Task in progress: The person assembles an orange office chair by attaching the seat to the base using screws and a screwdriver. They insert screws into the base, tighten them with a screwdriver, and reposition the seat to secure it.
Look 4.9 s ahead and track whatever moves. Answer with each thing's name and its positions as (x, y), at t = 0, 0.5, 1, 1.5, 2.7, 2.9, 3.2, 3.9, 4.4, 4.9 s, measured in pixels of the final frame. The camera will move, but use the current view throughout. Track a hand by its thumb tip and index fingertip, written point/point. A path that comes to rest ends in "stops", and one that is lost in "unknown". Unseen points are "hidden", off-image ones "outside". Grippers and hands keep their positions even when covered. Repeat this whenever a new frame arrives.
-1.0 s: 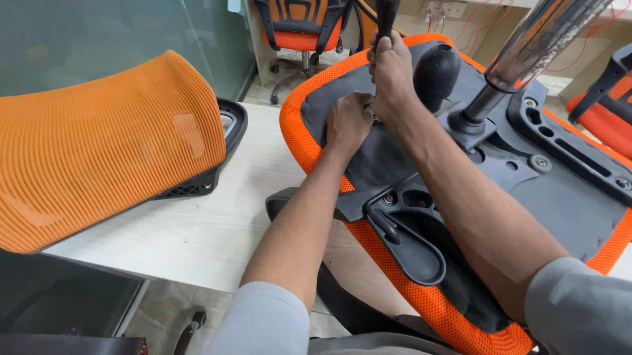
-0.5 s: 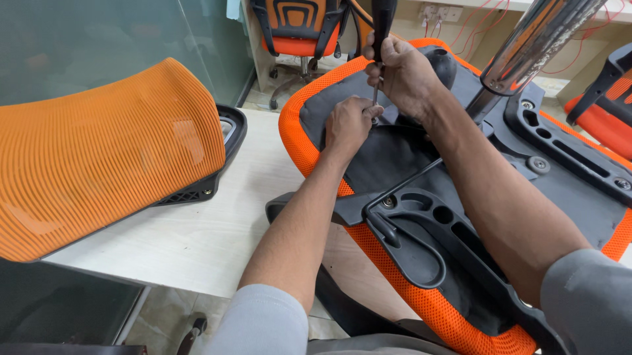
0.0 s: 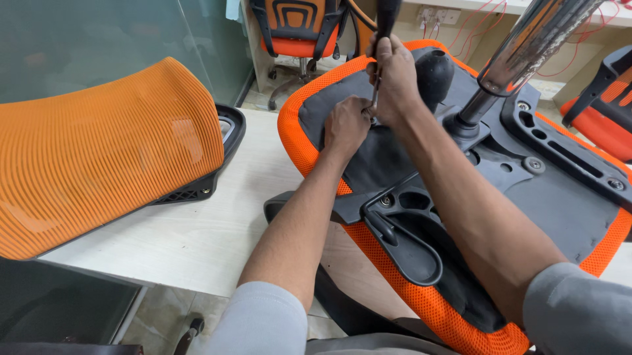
black-handled screwdriver: (382, 41) (376, 40) (382, 32) (387, 25) (396, 31) (379, 35) (384, 31) (384, 34) (379, 31) (379, 39)
right hand: (383, 36)/(370, 42) (362, 49)/(363, 43) (362, 40)/(356, 28) (371, 33)/(371, 26) (378, 35)/(372, 37) (360, 45)/(357, 28) (373, 46)/(373, 38) (371, 51)/(370, 37) (367, 41)/(361, 34) (367, 53)/(359, 46)

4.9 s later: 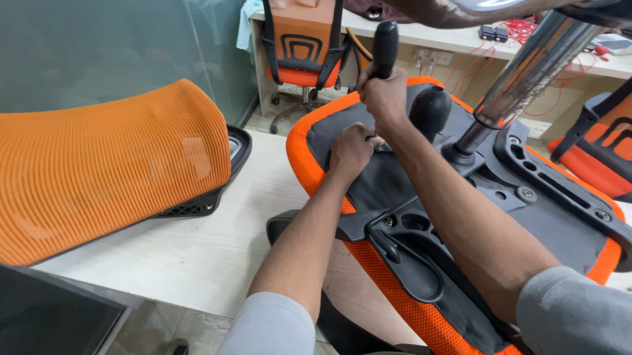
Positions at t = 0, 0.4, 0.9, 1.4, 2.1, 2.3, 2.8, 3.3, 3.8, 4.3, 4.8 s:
black-handled screwdriver: (381, 77) (432, 92) (472, 141) (540, 204) outside outside outside outside outside stops
left hand: (382, 140)/(376, 142) (386, 141)/(381, 136) (393, 153)/(389, 140) (438, 201)/(427, 189) outside outside outside outside/(625, 317) (624, 319)/(614, 317) outside outside/(629, 335)
right hand: (370, 88)/(363, 82) (402, 98)/(401, 90) (432, 131)/(426, 131) (493, 175)/(491, 168) outside outside outside outside outside outside outside

